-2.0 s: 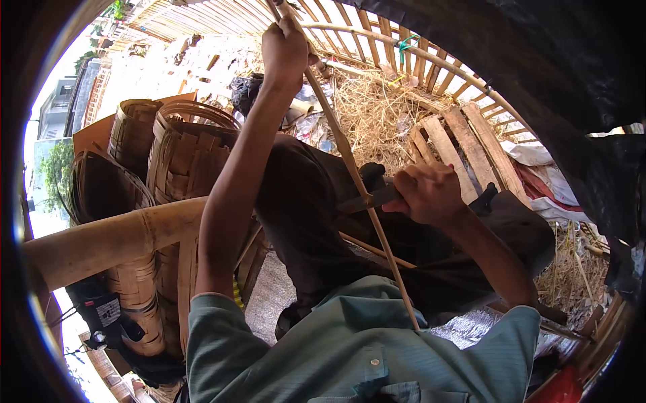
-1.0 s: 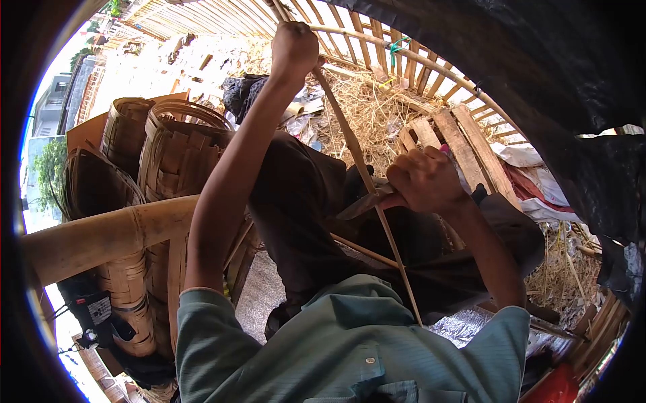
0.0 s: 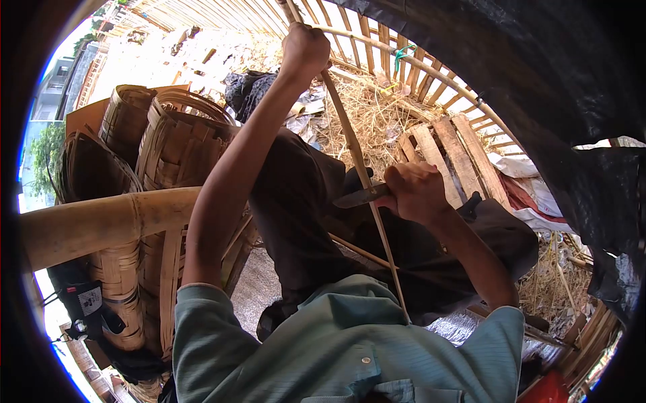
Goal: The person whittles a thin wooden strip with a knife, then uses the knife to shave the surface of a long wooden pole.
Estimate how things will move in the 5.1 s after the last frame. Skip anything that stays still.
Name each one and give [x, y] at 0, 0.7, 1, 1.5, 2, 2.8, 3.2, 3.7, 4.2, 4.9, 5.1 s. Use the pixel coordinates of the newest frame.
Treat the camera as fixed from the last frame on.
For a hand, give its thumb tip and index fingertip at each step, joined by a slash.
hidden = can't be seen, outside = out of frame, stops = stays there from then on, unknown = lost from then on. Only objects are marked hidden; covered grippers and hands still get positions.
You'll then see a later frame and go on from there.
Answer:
long bamboo strip: [354, 149] [363, 147] [366, 144] [365, 144] [363, 141] [364, 142] [363, 139] [371, 120] [386, 96] [399, 114] [390, 128]
knife with pink handle: [376, 192] [383, 186] [389, 196] [407, 176] [398, 172] [403, 172] [391, 177] [408, 160] [416, 136] [435, 164] [442, 178]
left hand: [318, 31]/[316, 39] [327, 33]/[324, 40] [327, 33]/[332, 43] [327, 34]/[331, 46] [328, 30]/[327, 38] [325, 32]/[327, 38] [327, 30]/[327, 39] [331, 21]/[335, 19] [369, 42]/[378, 47] [408, 102]/[410, 102] [389, 79]/[392, 96]
right hand: [369, 206]/[395, 182] [388, 191]/[398, 198] [391, 204]/[411, 189] [415, 174]/[415, 183] [391, 194]/[394, 183] [390, 191]/[390, 186] [388, 190]/[388, 186] [403, 176]/[403, 175] [423, 158]/[413, 158] [435, 185]/[423, 186] [456, 173]/[435, 194]

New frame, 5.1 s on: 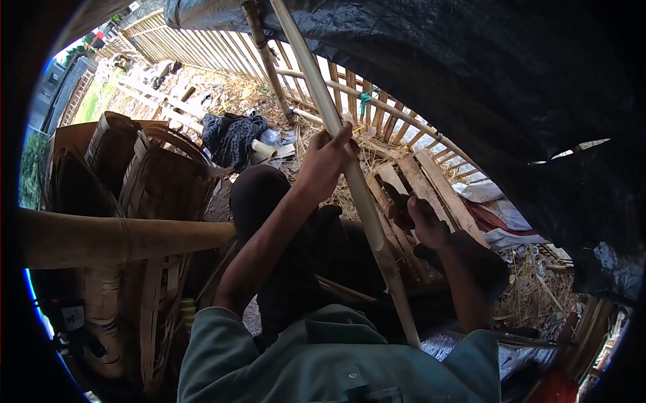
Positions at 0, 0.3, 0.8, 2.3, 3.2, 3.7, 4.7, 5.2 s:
long bamboo strip: [349, 166] [340, 189] [347, 198] [338, 198] [321, 209] [323, 213] [341, 209] [336, 199]
knife with pink handle: [398, 205] [375, 248] [365, 247] [393, 224] [350, 262] [360, 283] [375, 242] [387, 241]
left hand: [348, 124]/[351, 138] [322, 112]/[330, 134] [323, 122]/[334, 154] [306, 110]/[322, 130] [290, 124]/[303, 145] [289, 120]/[303, 140] [296, 117]/[303, 130] [290, 109]/[299, 121]
right hand: [409, 199]/[393, 220] [378, 250]/[386, 245] [364, 254]/[379, 240] [402, 220]/[397, 233] [354, 271]/[371, 248] [364, 290]/[376, 264] [376, 247]/[391, 238] [378, 278]/[384, 249]

